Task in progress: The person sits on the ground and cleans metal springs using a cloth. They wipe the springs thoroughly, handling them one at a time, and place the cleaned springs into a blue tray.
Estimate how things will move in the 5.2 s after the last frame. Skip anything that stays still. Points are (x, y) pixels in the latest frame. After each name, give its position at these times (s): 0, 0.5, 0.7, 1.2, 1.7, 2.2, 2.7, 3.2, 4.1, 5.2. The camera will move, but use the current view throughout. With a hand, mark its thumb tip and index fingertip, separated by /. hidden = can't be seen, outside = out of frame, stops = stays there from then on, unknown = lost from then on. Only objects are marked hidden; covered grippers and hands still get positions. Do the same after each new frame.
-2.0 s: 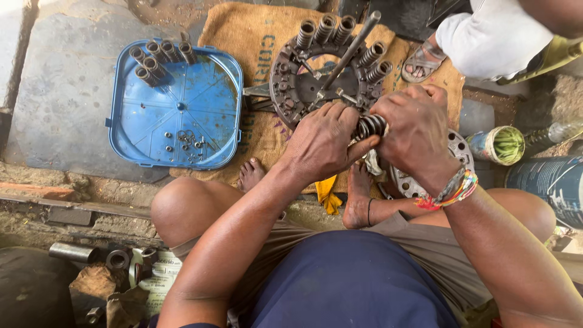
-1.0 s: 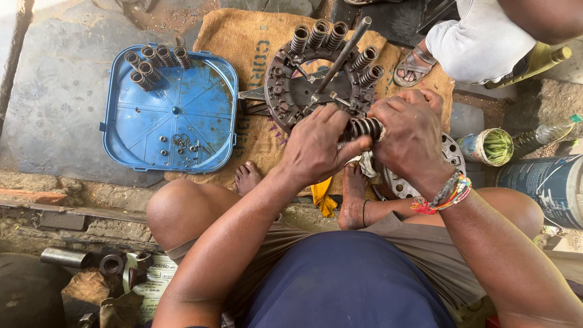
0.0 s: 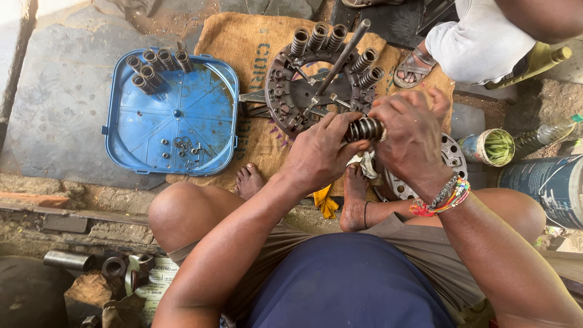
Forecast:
metal coil spring: (364, 129) (351, 117) (354, 120) (363, 127) (368, 133) (380, 153) (374, 161) (365, 159) (374, 163) (373, 153)
dirty beige cloth rag: (366, 161) (364, 140) (374, 154) (419, 184) (377, 177) (372, 206) (357, 200) (361, 203) (357, 198) (366, 207)
left hand: (366, 142)/(354, 118) (350, 121)/(340, 117) (354, 130)/(345, 114) (353, 143)/(357, 114) (358, 151)/(368, 121) (373, 151)/(371, 130) (366, 142)/(361, 138) (361, 137)/(360, 137) (360, 149)/(350, 156) (367, 142)/(362, 137)
right hand: (369, 122)/(372, 114) (375, 129)/(372, 97) (409, 113)/(401, 102) (454, 163)/(443, 166) (393, 158)/(382, 150) (380, 178)/(378, 180) (369, 185)/(365, 183) (361, 190)/(358, 189) (372, 185)/(380, 191) (400, 169)/(383, 168)

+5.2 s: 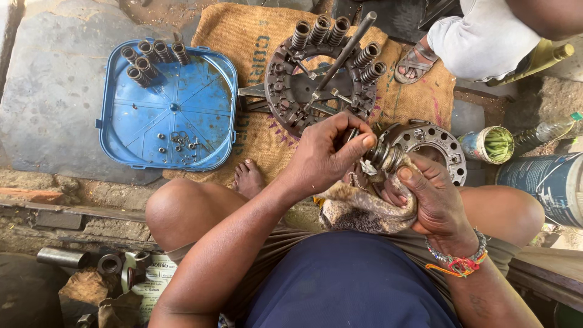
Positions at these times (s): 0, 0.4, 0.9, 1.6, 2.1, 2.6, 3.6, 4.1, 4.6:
metal coil spring: (378, 151) (380, 146) (382, 148) (385, 142) (383, 143) (365, 129) (368, 134) (368, 121) (362, 129)
dirty beige cloth rag: (369, 206) (379, 203) (379, 201) (384, 194) (383, 193) (391, 180) (386, 133) (363, 175) (375, 133)
left hand: (373, 140)/(368, 134) (377, 159)/(380, 130) (375, 148)/(371, 130) (372, 150)/(373, 124) (370, 145)/(369, 132) (344, 113)/(348, 131) (372, 148)/(362, 128) (353, 126)/(352, 116) (362, 133)/(354, 122)
right hand: (405, 168)/(388, 167) (418, 159)/(396, 157) (417, 161)/(397, 152) (423, 151)/(404, 147) (420, 155)/(403, 146) (418, 154)/(411, 146) (383, 124)/(393, 117) (389, 134)/(396, 131) (371, 144)/(378, 118)

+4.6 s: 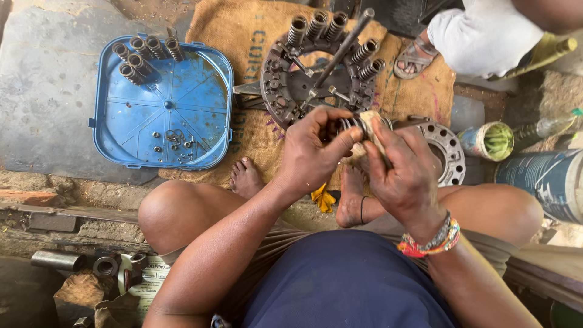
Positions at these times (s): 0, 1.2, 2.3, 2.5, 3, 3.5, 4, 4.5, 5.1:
metal coil spring: (357, 128) (365, 134) (368, 135) (364, 136) (364, 134) (363, 137) (362, 135) (368, 137) (365, 146)
dirty beige cloth rag: (370, 132) (378, 145) (378, 143) (381, 143) (381, 143) (380, 145) (378, 146) (375, 152) (383, 138)
left hand: (358, 132)/(349, 120) (368, 138)/(346, 127) (362, 132)/(348, 147) (371, 147)/(357, 122) (365, 146)/(353, 124) (372, 150)/(353, 119) (365, 144)/(353, 119) (357, 129)/(352, 116) (354, 139)/(367, 130)
right hand: (366, 143)/(373, 117) (364, 133)/(372, 117) (373, 131)/(374, 116) (371, 137)/(373, 117) (372, 131)/(374, 115) (372, 135)/(374, 114) (373, 137)/(373, 115) (370, 137)/(371, 117) (374, 136)/(381, 96)

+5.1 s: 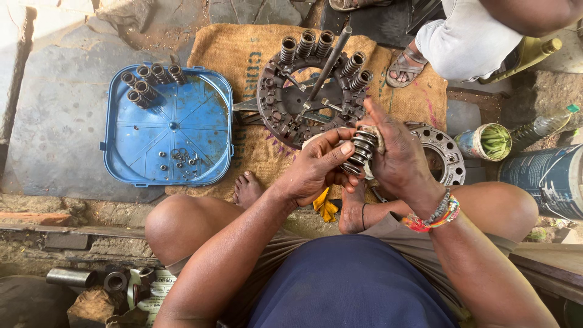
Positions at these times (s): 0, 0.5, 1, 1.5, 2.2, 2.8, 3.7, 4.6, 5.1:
metal coil spring: (359, 151) (364, 161) (362, 147) (359, 146) (358, 153) (353, 156) (352, 154) (359, 138) (359, 130)
dirty beige cloth rag: (375, 142) (406, 163) (407, 167) (392, 155) (382, 166) (378, 168) (366, 177) (358, 176) (362, 178)
left hand: (347, 144)/(361, 136) (356, 163)/(377, 133) (355, 154)/(364, 132) (352, 158)/(363, 113) (349, 163)/(367, 120) (354, 162)/(360, 128) (350, 162)/(360, 126) (350, 148)/(343, 132) (362, 147)/(344, 129)
right hand: (367, 141)/(371, 102) (428, 136)/(421, 136) (418, 146)/(405, 155) (402, 134)/(393, 134) (378, 153)/(380, 145) (371, 161)/(372, 151) (369, 163)/(373, 158) (379, 152)/(371, 139) (379, 152)/(369, 144)

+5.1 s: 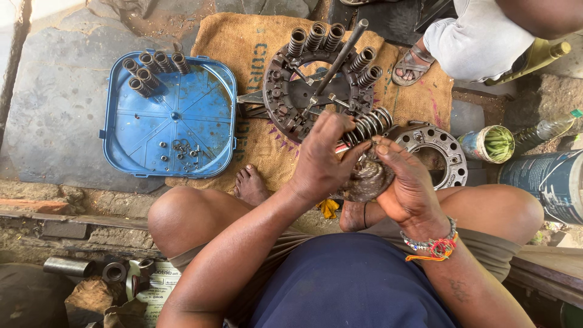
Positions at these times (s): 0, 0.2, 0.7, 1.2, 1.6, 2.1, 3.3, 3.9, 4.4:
metal coil spring: (365, 128) (357, 126) (364, 136) (356, 132) (365, 132) (367, 138) (389, 148) (388, 150) (381, 152)
dirty beige cloth rag: (366, 176) (375, 165) (375, 159) (360, 170) (391, 154) (384, 168) (387, 177) (381, 180) (376, 183)
left hand: (367, 145)/(350, 126) (357, 142)/(341, 125) (353, 160)/(360, 144) (351, 137)/(338, 134) (347, 131)/(356, 125) (347, 131)/(363, 133) (373, 156)/(372, 147) (368, 145)/(366, 156) (370, 155)/(359, 151)
right hand: (383, 150)/(374, 142) (396, 139)/(396, 128) (374, 131)/(374, 120) (366, 146)/(370, 134) (383, 139)/(386, 133) (395, 150)/(378, 128) (398, 161)/(389, 135) (397, 161)/(391, 138) (387, 166)/(385, 141)

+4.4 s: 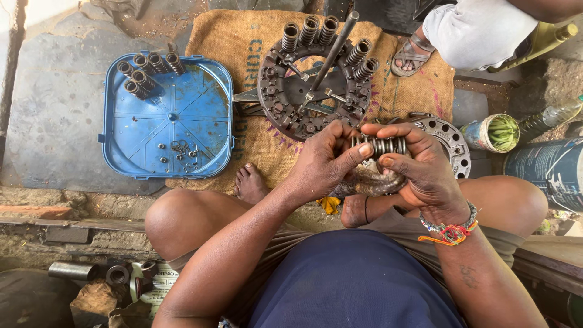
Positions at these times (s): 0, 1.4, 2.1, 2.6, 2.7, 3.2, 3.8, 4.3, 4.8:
metal coil spring: (379, 147) (378, 146) (373, 127) (359, 126) (350, 124) (341, 97) (321, 94) (323, 107) (283, 75)
dirty beige cloth rag: (373, 179) (370, 185) (380, 173) (365, 161) (363, 159) (349, 125) (338, 111) (344, 112) (331, 127)
left hand: (367, 150)/(357, 146) (358, 137)/(359, 148) (348, 131)/(355, 136) (355, 142)/(348, 109) (355, 141)/(350, 108) (346, 114)/(336, 85) (305, 94)/(308, 86) (304, 106)/(318, 110) (280, 79)/(267, 67)
right hand: (385, 161)/(383, 135) (386, 164)/(383, 117) (403, 134)/(402, 116) (373, 141)/(365, 114) (361, 135)/(351, 110) (343, 101)/(333, 84) (329, 113)/(332, 84) (325, 119)/(326, 88) (324, 128)/(323, 102)

